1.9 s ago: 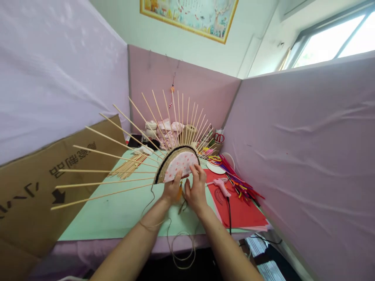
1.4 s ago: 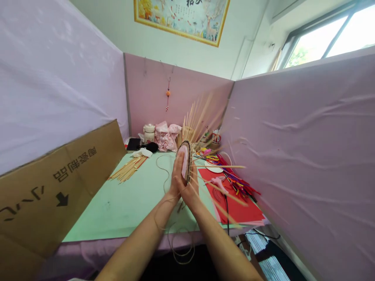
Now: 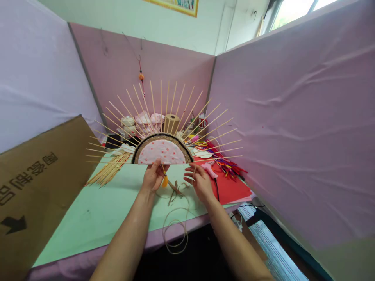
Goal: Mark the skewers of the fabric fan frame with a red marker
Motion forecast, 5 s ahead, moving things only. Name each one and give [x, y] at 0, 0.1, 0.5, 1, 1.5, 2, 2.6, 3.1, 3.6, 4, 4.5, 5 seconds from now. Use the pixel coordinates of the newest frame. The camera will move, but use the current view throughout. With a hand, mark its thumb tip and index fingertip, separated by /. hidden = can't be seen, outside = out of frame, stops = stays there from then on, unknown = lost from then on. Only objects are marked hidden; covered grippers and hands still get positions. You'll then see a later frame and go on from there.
long piece of jute twine: [175, 224] [175, 224] [176, 223] [177, 235] [177, 222] stops
right hand: [192, 170]/[190, 165] [196, 169]/[193, 165] [193, 167]/[188, 163] [165, 211]/[166, 199] [208, 171]/[213, 168] unknown

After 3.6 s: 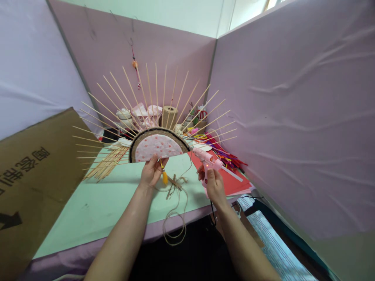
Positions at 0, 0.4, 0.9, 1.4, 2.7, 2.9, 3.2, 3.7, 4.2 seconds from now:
pink hot glue gun: [208, 162] [208, 162] [208, 162] [208, 163] [207, 163] [207, 163] [208, 163] [208, 157] [200, 158]
right hand: [209, 167]/[199, 172] [209, 167]/[200, 174] [209, 167]/[200, 175] [209, 168]/[200, 175] [209, 169]/[200, 176] [209, 169]/[200, 176] [208, 168]/[200, 176] [206, 160]/[211, 160] [197, 155]/[199, 150]

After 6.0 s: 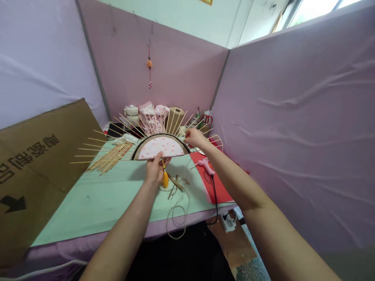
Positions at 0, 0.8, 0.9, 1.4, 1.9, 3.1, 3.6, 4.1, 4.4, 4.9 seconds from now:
right hand: [184, 141]/[184, 140] [189, 142]/[188, 139] [194, 152]/[193, 147] [194, 152]/[192, 152] [195, 155]/[193, 149] [197, 156]/[198, 150] [194, 158]/[195, 151] [206, 154]/[209, 145] [201, 158]/[199, 152] [196, 160]/[202, 147]

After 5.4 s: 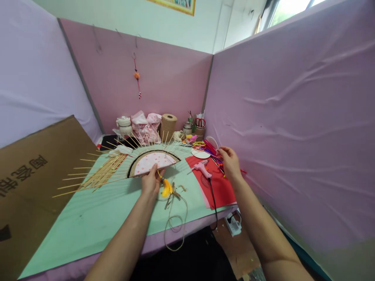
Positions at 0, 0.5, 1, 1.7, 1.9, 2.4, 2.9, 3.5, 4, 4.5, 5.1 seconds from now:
orange-handled scissors: [192, 145] [192, 145] [195, 147] [199, 150] [197, 160] [194, 167] [192, 170] [191, 171] [191, 171] [203, 152] [200, 146]
left hand: [156, 165]/[154, 164] [157, 168]/[153, 167] [155, 171]/[153, 169] [167, 162]/[163, 162] [168, 161]/[166, 164] [170, 157]/[169, 159] [171, 157]/[170, 158] [171, 157]/[170, 159] [170, 157]/[169, 159] [164, 163]/[163, 166] [152, 191]/[148, 186]
right hand: [219, 148]/[219, 147] [203, 139]/[204, 139] unknown

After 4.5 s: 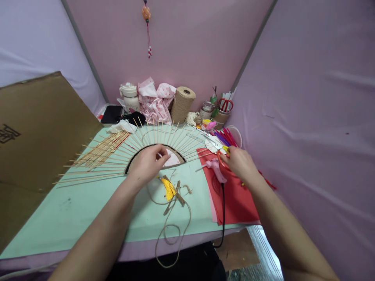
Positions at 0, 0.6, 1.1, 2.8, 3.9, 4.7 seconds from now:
fabric fan frame with skewers: [154, 157] [154, 157] [154, 157] [179, 133] [177, 140] [175, 137]
orange-handled scissors: [222, 148] [218, 137] [212, 136] hidden hidden hidden
left hand: [169, 156]/[166, 160] [149, 189]/[146, 180] [132, 174]/[130, 170] [179, 144]/[176, 138] [178, 151]/[174, 143] [175, 149]/[171, 141]
right hand: [220, 154]/[227, 155] [218, 141]/[223, 139] [215, 141]/[219, 141] [201, 159]/[203, 151] [214, 173]/[215, 158] [211, 190]/[207, 182]

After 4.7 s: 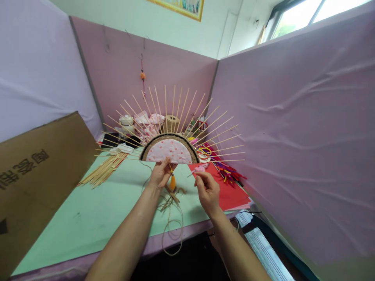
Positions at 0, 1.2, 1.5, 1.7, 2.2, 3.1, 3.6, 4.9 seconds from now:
fabric fan frame with skewers: [169, 148] [180, 124] [197, 109] [202, 123] [207, 138] [212, 141] [206, 146] [229, 133]
long piece of jute twine: [173, 225] [173, 225] [173, 225] [173, 225] [161, 220] [155, 185] stops
short brown twine scraps: [172, 197] [172, 197] [172, 197] [172, 197] [162, 200] [157, 163] [165, 173] [169, 172]
left hand: [170, 156]/[166, 152] [183, 149]/[177, 127] [168, 175]/[167, 168] [167, 214]/[163, 196] [149, 187]/[149, 189] [128, 117]/[129, 120] [165, 174]/[159, 170] [156, 144]/[164, 145]
right hand: [197, 177]/[194, 174] [185, 128]/[188, 121] [204, 113]/[201, 112] [210, 126]/[211, 124] [216, 141]/[218, 138] [222, 143]/[222, 141] [214, 149]/[217, 146] [244, 136]/[247, 133]

